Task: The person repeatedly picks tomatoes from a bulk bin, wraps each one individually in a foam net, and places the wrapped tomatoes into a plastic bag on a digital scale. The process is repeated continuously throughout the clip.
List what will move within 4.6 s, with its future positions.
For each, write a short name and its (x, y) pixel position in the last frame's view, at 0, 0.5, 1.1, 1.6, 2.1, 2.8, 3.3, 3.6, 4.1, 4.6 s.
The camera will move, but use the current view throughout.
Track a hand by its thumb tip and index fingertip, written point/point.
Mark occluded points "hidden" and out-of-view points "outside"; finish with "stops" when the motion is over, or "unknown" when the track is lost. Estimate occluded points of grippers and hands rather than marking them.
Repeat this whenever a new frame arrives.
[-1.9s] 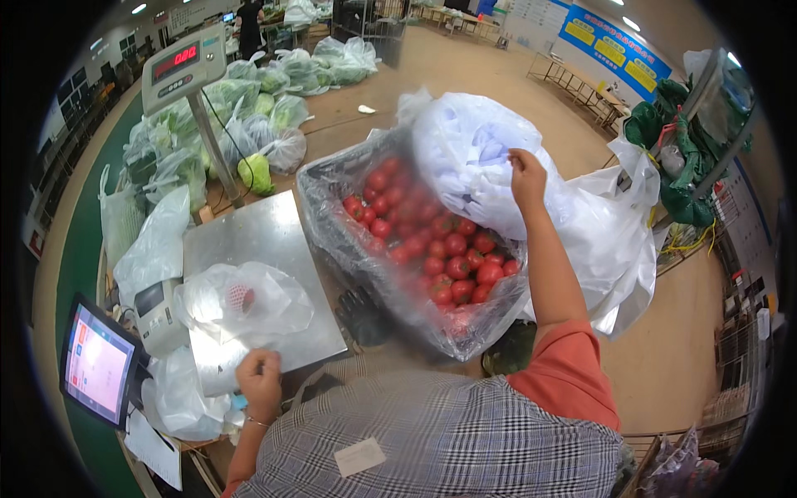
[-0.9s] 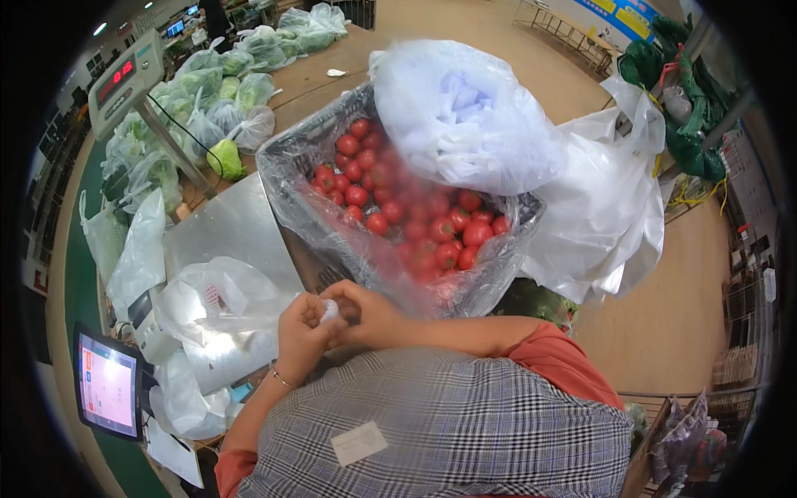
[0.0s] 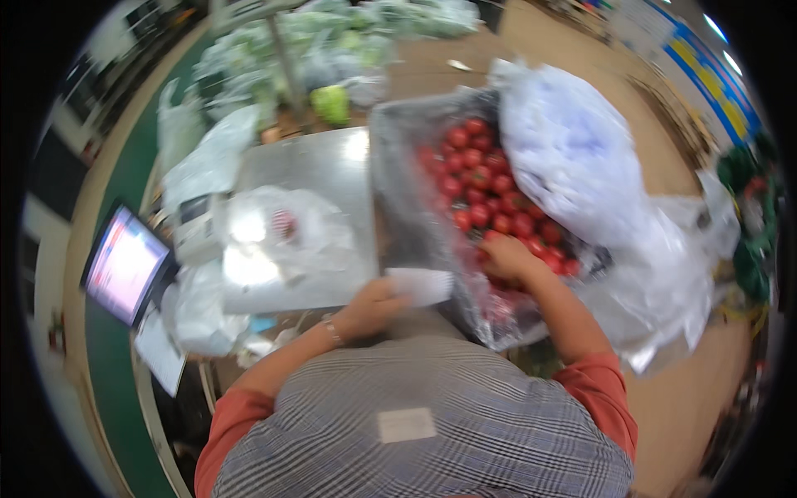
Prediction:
translucent plastic bag: (289, 233) (289, 233) (289, 233) (293, 234) (304, 241) stops
white foam net: (420, 286) (397, 279) (380, 307) (286, 223) (311, 227) (325, 230) stops
red tomato: (487, 255) (467, 223) (365, 330) (284, 230) (310, 228) (325, 229) stops
white foam net: hidden hidden hidden hidden hidden (487, 173) (415, 275) (436, 248) (432, 275) (390, 260)
red tomato: hidden hidden hidden hidden hidden hidden hidden hidden (511, 252) (404, 284)
left hand: (410, 301)/(420, 291) (384, 300)/(393, 280) (361, 354)/(386, 300) (296, 234)/(272, 208) (315, 240)/(309, 224) (407, 271)/(410, 263) (417, 301)/(407, 299) (441, 294)/(442, 278) (425, 290)/(430, 280) (409, 291)/(415, 275)
right hand: (484, 269)/(481, 257) (470, 234)/(478, 211) (388, 294)/(371, 245) (333, 232)/(327, 195) (519, 149)/(515, 133) (507, 203)/(518, 188) (435, 284)/(428, 269) (430, 265)/(436, 262) (504, 257)/(520, 230) (429, 291)/(424, 250)

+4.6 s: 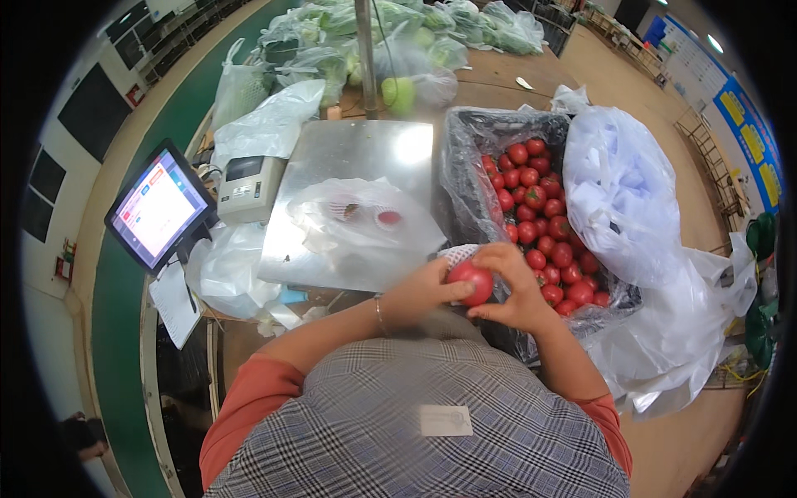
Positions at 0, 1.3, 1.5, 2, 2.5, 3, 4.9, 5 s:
translucent plastic bag: (365, 224) (367, 211) (361, 207) (366, 214) (353, 212) stops
white foam net: (458, 258) hidden hidden (328, 222) (319, 227) stops
red tomato: (470, 283) hidden hidden (327, 223) (319, 227) stops
white foam net: hidden hidden hidden hidden (460, 259) (464, 299) (404, 281) (397, 284)
left hand: (463, 291)/(469, 276) (316, 211)/(311, 204) (319, 217)/(311, 216) (331, 228)/(328, 204) (464, 280)/(447, 273) (451, 308)/(448, 301) (382, 314)/(381, 265) (374, 304)/(368, 257)
right hand: (485, 294)/(489, 254) (433, 260)/(433, 256) (432, 250)/(423, 244) (594, 214)/(601, 204) (472, 271)/(474, 246) (457, 313)/(455, 268) (422, 285)/(409, 251) (417, 283)/(406, 250)

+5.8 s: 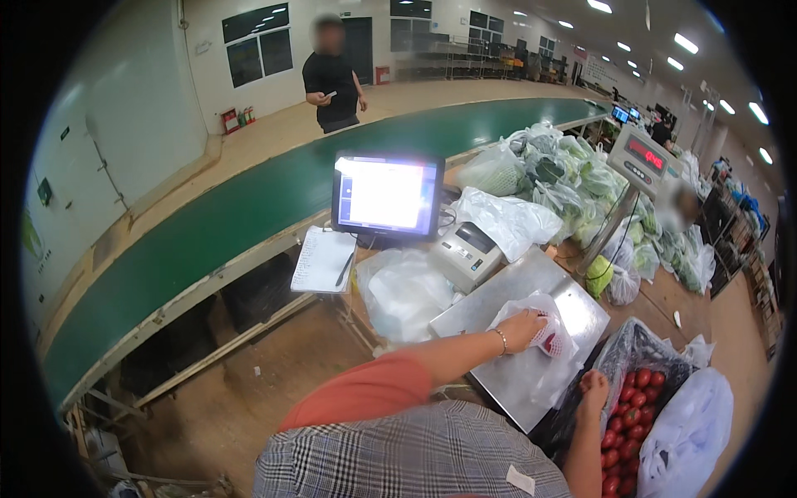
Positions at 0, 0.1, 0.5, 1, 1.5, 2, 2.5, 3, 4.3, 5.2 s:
white foam net: hidden hidden hidden hidden (581, 387) (583, 394) (587, 390) (593, 388) (597, 429) (581, 417)
left hand: (532, 338)/(543, 327) (529, 337)/(542, 325) (533, 344)/(542, 335) (521, 337)/(530, 332) (522, 339)/(531, 333) (520, 346)/(532, 330) (459, 283)/(458, 275) (427, 311)/(427, 296) (579, 453)/(588, 437) (575, 416)/(582, 405)
right hand: (594, 372)/(590, 373) (581, 378)/(580, 376) (553, 405)/(555, 398) (536, 412)/(540, 406) (561, 400)/(564, 396) (580, 411)/(584, 393) (584, 407)/(599, 383) (589, 410)/(612, 388) (586, 440)/(590, 451) (604, 465)/(616, 457)

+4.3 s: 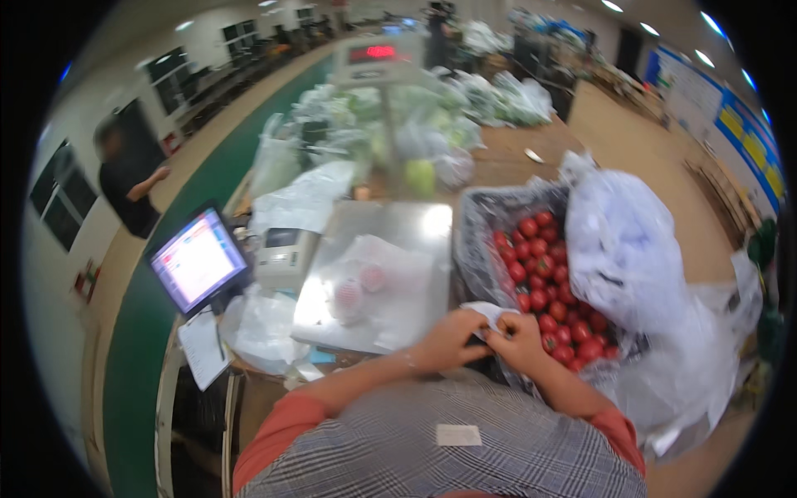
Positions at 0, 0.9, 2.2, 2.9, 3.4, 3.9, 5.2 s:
white foam net: (487, 316) (461, 317) (384, 289) (389, 300) stops
red tomato: hidden (552, 323) (389, 294) stops
red tomato: hidden hidden hidden hidden (545, 333) (476, 360) (454, 360)
left hand: (488, 349)/(484, 330) (447, 324)/(456, 305) (389, 308)/(392, 278) (384, 328)/(385, 317) (446, 342)/(452, 332) (473, 342)/(487, 347) (468, 350)/(471, 350)
right hand: (486, 332)/(501, 338) (549, 325)/(556, 310) (421, 315)/(410, 302) (544, 344)/(550, 338) (542, 352)/(545, 339) (547, 287)/(544, 280) (497, 329)/(495, 310)

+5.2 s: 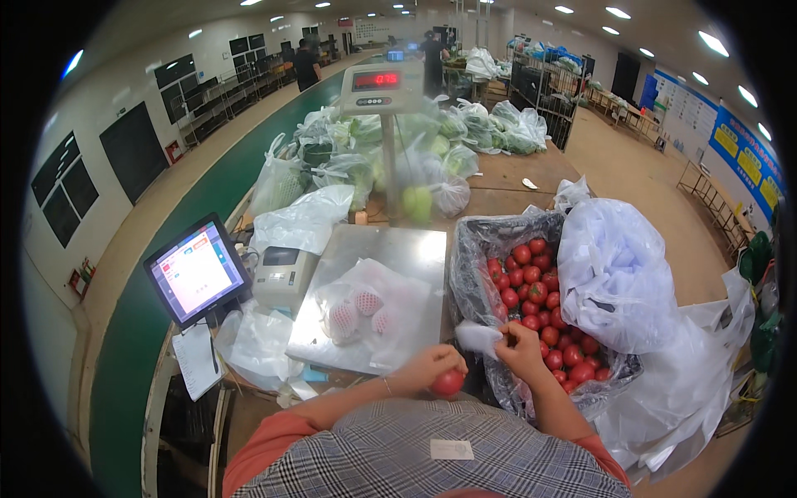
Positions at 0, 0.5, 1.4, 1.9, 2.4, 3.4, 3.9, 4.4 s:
red tomato: (447, 381) (450, 364) (442, 371) (444, 367) hidden hidden hidden hidden
white foam net: (479, 339) (471, 348) (456, 358) (454, 351) (432, 340) (409, 395) (334, 382) (314, 401)
left hand: (461, 371)/(464, 371) (448, 342)/(456, 346) (449, 364)/(440, 345) (447, 381)/(443, 348) (427, 361)/(425, 333) (404, 408)/(398, 398) (330, 393)/(333, 381) (302, 402)/(312, 399)
right hand: (489, 352)/(488, 334) (473, 354)/(480, 354) (454, 370)/(462, 369) (464, 364)/(471, 360) (431, 354)/(440, 350) (440, 320)/(439, 316) (455, 302)/(459, 288) (447, 279)/(450, 277)

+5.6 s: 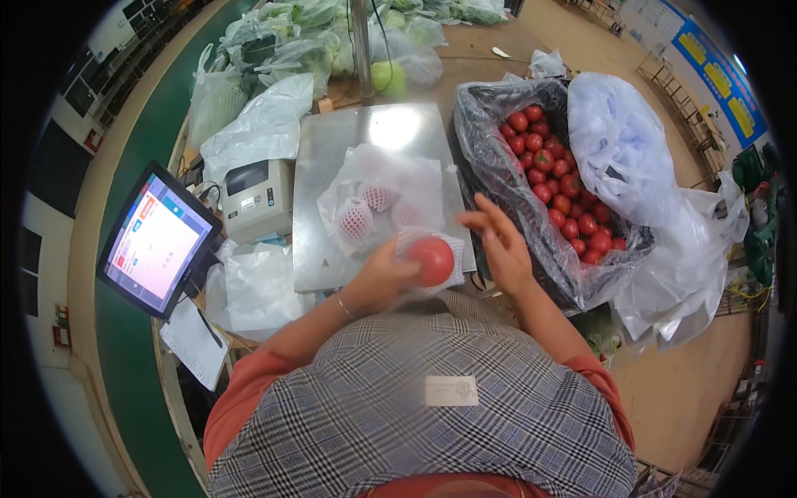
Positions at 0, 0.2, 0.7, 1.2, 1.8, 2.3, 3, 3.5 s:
red tomato: (430, 260) (423, 268) (404, 249) (363, 179) (337, 185) stops
white foam net: (438, 255) (438, 267) (416, 246) (367, 181) (337, 185) stops
left hand: (421, 266)/(434, 236) (407, 270)/(434, 243) (399, 256)/(406, 225) (367, 197)/(364, 166) (286, 214)/(276, 200) (296, 216)/(292, 207) (298, 224)/(296, 214) (331, 239)/(323, 222)
right hand: (461, 253)/(456, 213) (449, 261)/(428, 226) (446, 236)/(443, 198) (433, 211)/(432, 190) (494, 400)/(501, 407) outside (591, 465)/outside (589, 160)/(593, 158)

